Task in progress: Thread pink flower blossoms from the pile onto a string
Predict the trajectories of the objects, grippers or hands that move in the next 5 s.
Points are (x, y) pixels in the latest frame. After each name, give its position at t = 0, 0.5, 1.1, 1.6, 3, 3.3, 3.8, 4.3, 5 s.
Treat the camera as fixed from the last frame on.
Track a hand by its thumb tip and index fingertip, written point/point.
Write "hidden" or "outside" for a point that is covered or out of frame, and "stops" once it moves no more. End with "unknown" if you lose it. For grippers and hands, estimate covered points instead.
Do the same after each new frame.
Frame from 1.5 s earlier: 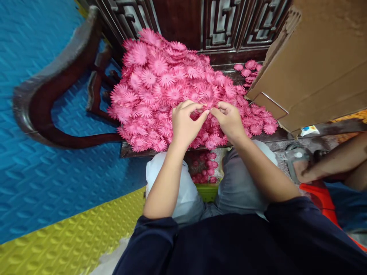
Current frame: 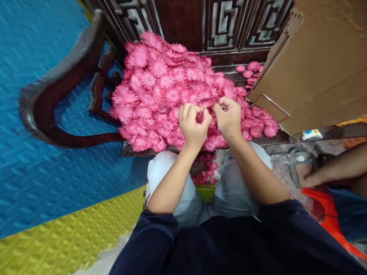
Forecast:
pink flower blossom: (211, 109) (198, 114) (200, 112) (204, 110) (209, 118) (211, 119) (208, 114) (209, 118) (210, 108)
left hand: (204, 109)/(202, 117) (185, 105)/(184, 113) (192, 111)/(195, 109) (189, 116)/(203, 112) (211, 120)/(209, 121) (215, 122)/(210, 124) (203, 107)/(204, 113) (209, 117)/(207, 116) (204, 105)/(205, 108)
right hand: (212, 104)/(217, 112) (201, 112)/(211, 119) (201, 109)/(208, 119) (208, 107)/(215, 118) (209, 126)/(215, 117) (212, 131)/(217, 123) (212, 120)/(218, 115) (208, 120)/(211, 117) (213, 102)/(215, 111)

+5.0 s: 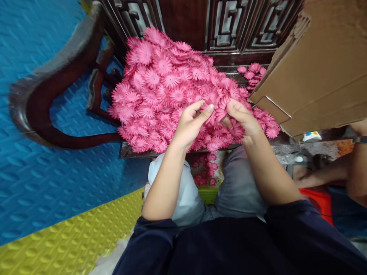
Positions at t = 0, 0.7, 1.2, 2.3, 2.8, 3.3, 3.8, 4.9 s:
pink flower blossom: (220, 108) (223, 112) (221, 108) (224, 110) (223, 107) (231, 101) (287, 79) hidden
pink flower blossom: hidden hidden hidden (236, 130) (233, 131) (236, 126) (269, 114) (214, 117)
left hand: (216, 106)/(213, 109) (221, 114)/(218, 116) (220, 106)/(215, 106) (221, 111)/(216, 111) (219, 103)/(214, 109) (218, 97)/(215, 102) (191, 92)/(197, 96) (197, 105)/(196, 102)
right hand: (226, 103)/(224, 111) (221, 112)/(224, 114) (224, 96)/(217, 104) (224, 97)/(216, 110) (228, 91)/(225, 119) (236, 86)/(231, 105) (268, 79)/(262, 88) (218, 110)/(218, 118)

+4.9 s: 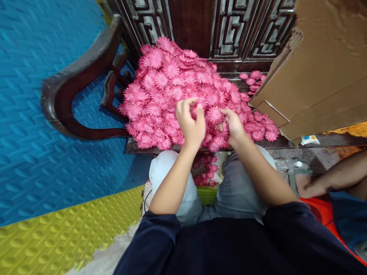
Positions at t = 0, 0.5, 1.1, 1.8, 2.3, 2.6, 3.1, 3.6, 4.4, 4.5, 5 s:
left hand: (199, 104)/(198, 101) (214, 117)/(213, 116) (209, 116)/(213, 111) (216, 118)/(216, 115) (218, 119)/(214, 114) (217, 119)/(215, 115) (214, 119)/(214, 116) (211, 116)/(214, 114) (207, 114)/(211, 116) stops
right hand: (219, 110)/(219, 117) (216, 118)/(219, 117) (219, 108)/(217, 120) (216, 114)/(216, 119) (218, 111)/(219, 119) (218, 112)/(219, 120) (215, 115)/(216, 119) (216, 112)/(218, 118) stops

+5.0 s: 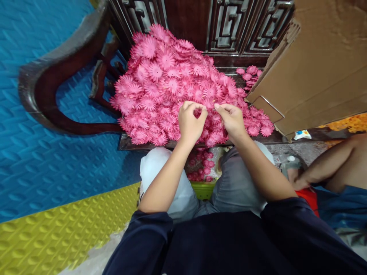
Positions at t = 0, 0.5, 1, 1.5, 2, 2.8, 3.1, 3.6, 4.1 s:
left hand: (204, 109)/(206, 111) (206, 110)/(208, 111) (202, 112)/(204, 114) (204, 111)/(206, 114) (206, 106)/(209, 111) (205, 108)/(208, 110) (208, 108)/(209, 108) (206, 104)/(207, 107) (211, 109)/(211, 109)

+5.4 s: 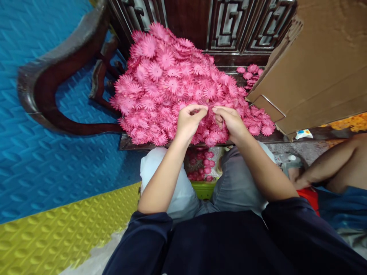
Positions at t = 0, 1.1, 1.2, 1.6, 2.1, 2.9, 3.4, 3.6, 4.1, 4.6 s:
pink flower blossom: (210, 110) (212, 109) (210, 109) (210, 112) (212, 113) (220, 116) (219, 113) (214, 115) (214, 115) (214, 111)
left hand: (207, 110)/(209, 109) (207, 109)/(209, 111) (206, 109)/(208, 112) (207, 111)/(208, 113) (205, 115)/(207, 116) (211, 117)/(211, 118) (210, 116)/(209, 116) (204, 113)/(204, 113) (206, 115)/(207, 116) (204, 111)/(206, 110)
right hand: (210, 108)/(218, 118) (214, 102)/(220, 118) (213, 103)/(220, 119) (212, 109)/(212, 114) (215, 109)/(214, 114) (221, 105)/(224, 111) (220, 105)/(220, 109) (216, 106)/(214, 111) (213, 112)/(212, 118) (217, 102)/(218, 112)

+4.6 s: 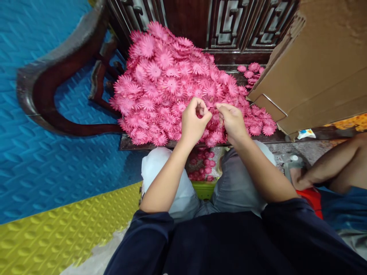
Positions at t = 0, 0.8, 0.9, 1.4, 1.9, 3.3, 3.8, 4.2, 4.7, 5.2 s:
left hand: (203, 111)/(205, 110) (207, 110)/(214, 108) (207, 111)/(214, 108) (208, 109)/(212, 104) (209, 112)/(212, 100) (218, 109)/(215, 111) (219, 110)/(213, 112) (219, 109)/(213, 112) (214, 109)/(213, 109) (215, 111)/(214, 102)
right hand: (216, 102)/(217, 112) (220, 102)/(216, 109) (220, 103)/(217, 109) (221, 100)/(216, 106) (224, 101)/(218, 106) (223, 103)/(216, 107) (214, 109)/(210, 110) (215, 107)/(217, 109) (217, 101)/(218, 105) (218, 102)/(219, 103)

